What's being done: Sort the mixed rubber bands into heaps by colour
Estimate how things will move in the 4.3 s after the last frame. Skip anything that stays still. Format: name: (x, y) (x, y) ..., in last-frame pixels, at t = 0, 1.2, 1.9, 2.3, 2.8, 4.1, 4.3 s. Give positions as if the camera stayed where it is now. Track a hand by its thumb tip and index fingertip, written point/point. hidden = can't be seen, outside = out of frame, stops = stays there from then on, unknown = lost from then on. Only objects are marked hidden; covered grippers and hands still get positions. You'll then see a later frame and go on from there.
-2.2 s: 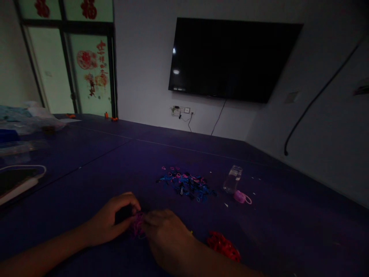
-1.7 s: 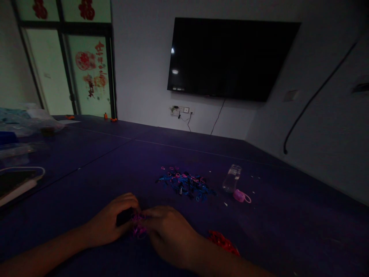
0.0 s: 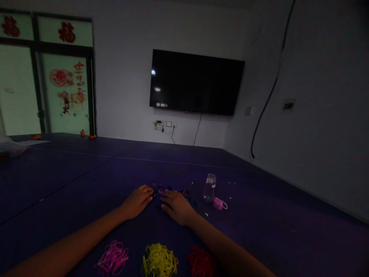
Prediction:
left hand: (152, 198)/(157, 194) (152, 201)/(156, 201) (150, 195)/(153, 198) (151, 201)/(155, 203) stops
right hand: (162, 207)/(159, 201) (166, 201)/(167, 204) (166, 201)/(167, 205) (166, 201)/(167, 205) (161, 212)/(155, 204) (159, 216)/(152, 206) (158, 216)/(152, 205)

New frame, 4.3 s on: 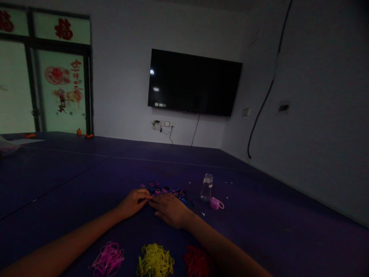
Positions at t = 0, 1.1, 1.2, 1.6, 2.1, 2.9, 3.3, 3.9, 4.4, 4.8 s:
small bunch of pink rubber bands: (150, 199) (151, 203) (151, 202) (150, 202) (150, 201) (118, 242) hidden hidden hidden hidden
left hand: (150, 199)/(155, 201) (153, 206)/(152, 207) (153, 204)/(149, 209) (151, 203)/(151, 208) (148, 203)/(151, 207) (114, 244)/(119, 250) (112, 252)/(109, 259) (152, 186)/(156, 187) (153, 194)/(156, 195) (149, 188)/(153, 190)
right hand: (155, 216)/(149, 206) (157, 211)/(160, 213) (157, 212)/(162, 213) (157, 212)/(156, 211) (160, 204)/(158, 202) (170, 200)/(164, 196) (170, 200)/(164, 197) (171, 198)/(164, 195) (169, 199)/(162, 195) (170, 199)/(166, 198)

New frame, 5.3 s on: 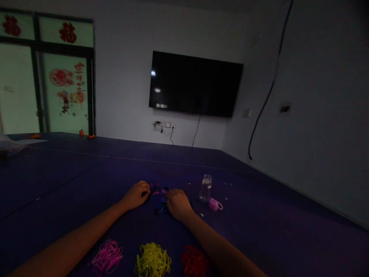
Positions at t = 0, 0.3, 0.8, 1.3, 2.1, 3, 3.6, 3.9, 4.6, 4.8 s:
left hand: (148, 193)/(151, 197) (148, 194)/(155, 193) (149, 194)/(155, 194) (149, 195)/(152, 196) (150, 194)/(150, 199) (151, 194)/(158, 191) (148, 191)/(152, 193) (147, 192)/(152, 192) (148, 195)/(157, 196) (148, 195)/(155, 197)
right hand: (169, 200)/(166, 199) (169, 200)/(166, 200) (168, 201)/(165, 200) (168, 201)/(165, 199) (164, 201)/(160, 194) (170, 201)/(162, 200) (171, 200)/(168, 202) stops

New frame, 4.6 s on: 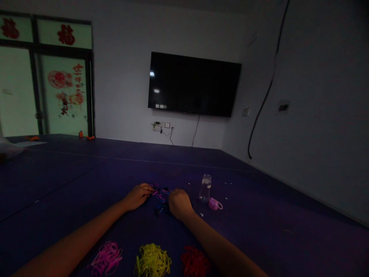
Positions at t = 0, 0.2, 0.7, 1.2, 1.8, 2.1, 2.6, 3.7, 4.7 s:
left hand: (148, 196)/(156, 196) (148, 196)/(155, 198) (149, 193)/(155, 195) (148, 195)/(155, 197) (148, 195)/(151, 199) (148, 192)/(148, 197) (150, 193)/(152, 196) (150, 192)/(153, 195) (151, 193)/(154, 198)
right hand: (171, 200)/(170, 202) (170, 200)/(170, 202) (170, 201)/(170, 203) (170, 201)/(170, 203) (170, 202)/(170, 203) (170, 201)/(169, 203) (170, 202)/(169, 203) (169, 201)/(169, 204) (164, 202)/(160, 203)

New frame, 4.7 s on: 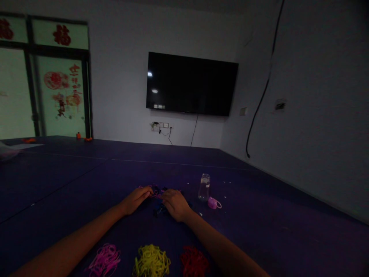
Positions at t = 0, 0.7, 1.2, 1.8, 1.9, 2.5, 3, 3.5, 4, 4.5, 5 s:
small bunch of pink rubber bands: (152, 193) (152, 191) (154, 192) hidden hidden hidden (135, 232) (116, 237) hidden hidden hidden
left hand: (150, 193)/(153, 199) (151, 189)/(154, 193) (153, 193)/(156, 195) (151, 201)/(160, 206) (151, 201)/(158, 206) (152, 195)/(156, 199) (135, 230)/(138, 238) (116, 238)/(116, 240) (147, 198)/(149, 200) (149, 196)/(155, 198) (152, 198)/(155, 199)

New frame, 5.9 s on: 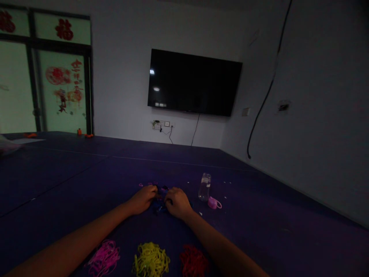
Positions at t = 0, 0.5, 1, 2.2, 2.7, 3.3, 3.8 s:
pink rubber band: hidden hidden (155, 194) (154, 192) (109, 242) hidden hidden
pink rubber band: hidden hidden hidden hidden (90, 272) outside outside
left hand: (152, 199)/(161, 201) (151, 196)/(156, 199) (156, 194)/(160, 192) (151, 191)/(151, 195) (108, 243)/(106, 252) outside outside
right hand: (168, 201)/(165, 204) (169, 201)/(164, 203) (163, 206)/(155, 201) (167, 202)/(158, 197) stops

